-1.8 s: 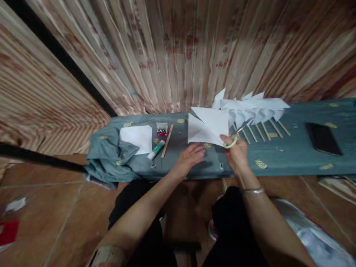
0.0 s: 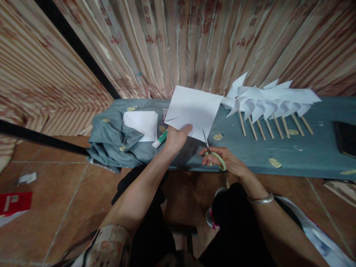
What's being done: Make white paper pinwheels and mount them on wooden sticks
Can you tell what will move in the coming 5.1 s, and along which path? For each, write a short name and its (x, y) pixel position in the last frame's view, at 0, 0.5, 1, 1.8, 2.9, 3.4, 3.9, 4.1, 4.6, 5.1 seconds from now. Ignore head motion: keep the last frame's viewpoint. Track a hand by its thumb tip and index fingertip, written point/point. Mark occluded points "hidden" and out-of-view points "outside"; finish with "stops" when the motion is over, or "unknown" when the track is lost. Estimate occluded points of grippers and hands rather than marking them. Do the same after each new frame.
white paper square with diagonal slits: (194, 113) (193, 113) (191, 113) (195, 117) (199, 121) (199, 122) (200, 122) (199, 123) (198, 123) (195, 125)
scissors with light green handles: (209, 151) (208, 150) (208, 150) (208, 149) (210, 149) (210, 148) (210, 148) (209, 148) (222, 148) (230, 149)
left hand: (191, 125)/(183, 111) (191, 126)/(183, 111) (190, 126)/(182, 111) (192, 128)/(186, 115) (196, 134)/(192, 125) stops

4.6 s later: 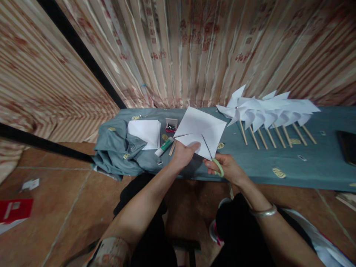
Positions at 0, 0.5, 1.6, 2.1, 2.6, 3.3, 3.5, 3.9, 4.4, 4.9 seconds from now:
white paper square with diagonal slits: (200, 132) (197, 134) (204, 146) stops
scissors with light green handles: (224, 157) (233, 157) (260, 158) (255, 157) (252, 153) (250, 152) (251, 153) (250, 153) (249, 154) (249, 156)
left hand: (200, 143)/(196, 137) (200, 143)/(195, 135) (191, 156)/(182, 141) (185, 158)/(188, 148) (193, 162)/(197, 156) (180, 153)/(185, 151) (184, 157)/(190, 153) (186, 158)/(190, 154) (187, 156)/(193, 154) (201, 162)/(208, 156)

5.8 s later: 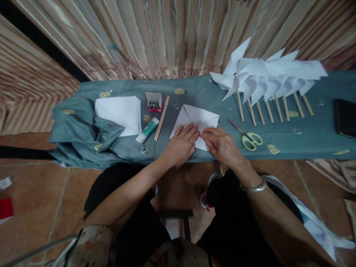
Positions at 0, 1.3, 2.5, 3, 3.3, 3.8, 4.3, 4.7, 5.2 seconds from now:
green and white glue stick: (149, 129) (149, 129) (149, 129) (148, 129) (147, 129) (181, 136) (216, 125) (220, 122) (225, 116)
white glue stick cap: (141, 138) (141, 138) (141, 138) (140, 137) (140, 137) (169, 150) (175, 138) hidden hidden
left hand: (194, 144)/(200, 134) (193, 144)/(201, 134) (190, 144)/(198, 130) (148, 136)/(144, 125) (142, 137)/(143, 131) (176, 145)/(181, 142) (180, 138)/(185, 133) (187, 138)/(196, 136) (185, 137)/(195, 132)
right hand: (205, 139)/(197, 139) (212, 151)/(204, 149) (210, 139)/(206, 130) (197, 135)/(194, 125) (192, 134)/(190, 125) (179, 137)/(176, 133) (223, 115)/(218, 123) (225, 111)/(219, 117) (226, 119)/(227, 108)

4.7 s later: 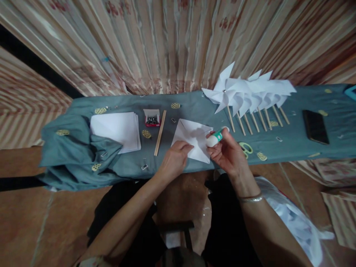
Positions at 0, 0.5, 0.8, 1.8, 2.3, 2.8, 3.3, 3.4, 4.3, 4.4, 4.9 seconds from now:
green and white glue stick: (217, 137) (222, 133) (224, 134) (213, 132) (207, 131) (205, 131) (202, 131) (202, 132) (199, 134) (200, 134) (209, 132)
left hand: (186, 152)/(195, 149) (185, 150)/(193, 144) (183, 152)/(192, 146) (192, 157)/(194, 156) (194, 160)/(194, 159) stops
right hand: (221, 128)/(216, 132) (223, 136)/(223, 125) (225, 133)/(223, 129) (207, 127)/(207, 128) (200, 130)/(202, 128) (197, 130)/(200, 129) (193, 130)/(197, 129) (193, 131)/(196, 130) (189, 136)/(193, 135) (191, 136)/(194, 135) (201, 129)/(204, 129)

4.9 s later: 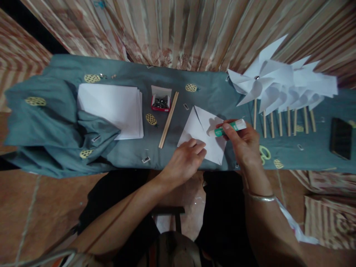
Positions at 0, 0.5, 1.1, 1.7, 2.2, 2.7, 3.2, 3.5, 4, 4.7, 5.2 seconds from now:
green and white glue stick: (229, 128) (225, 126) (224, 129) (227, 130) (226, 127) (220, 126) (216, 130) (233, 128) (223, 129) (239, 129) (227, 135)
left hand: (204, 156)/(201, 157) (204, 156)/(201, 157) (205, 156)/(202, 157) (205, 156)/(202, 156) (205, 156)/(202, 156) (204, 156)/(202, 156) (205, 155)/(203, 156) (205, 156)/(203, 156) (205, 156)/(203, 156) (201, 151)/(208, 143) (196, 145)/(199, 131)
right hand: (223, 124)/(223, 124) (216, 124)/(219, 123) (215, 128)/(217, 129) (219, 126)/(220, 127) (217, 123)/(220, 124) (210, 125)/(214, 125) (206, 131)/(209, 129) (225, 123)/(225, 126) (213, 128)/(216, 129) (236, 122)/(234, 125) (233, 129)/(226, 128)

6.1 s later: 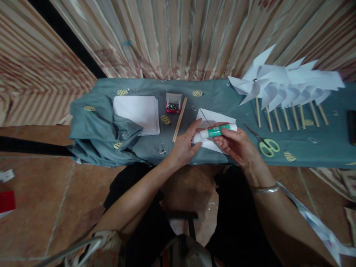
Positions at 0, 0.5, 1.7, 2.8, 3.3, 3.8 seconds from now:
green and white glue stick: (219, 131) (217, 132) (166, 123) (169, 126) stops
white glue stick cap: (197, 138) (199, 138) (157, 132) (160, 134) stops
left hand: (202, 143)/(202, 120) (200, 144)/(204, 121) (162, 132)/(161, 125) (215, 149)/(213, 147) (215, 149)/(214, 150) (215, 150)/(214, 150)
right hand: (219, 129)/(216, 127) (215, 132)/(214, 129) (238, 136)/(233, 127) (236, 151)/(227, 139) (231, 148)/(227, 139) (231, 145)/(226, 138)

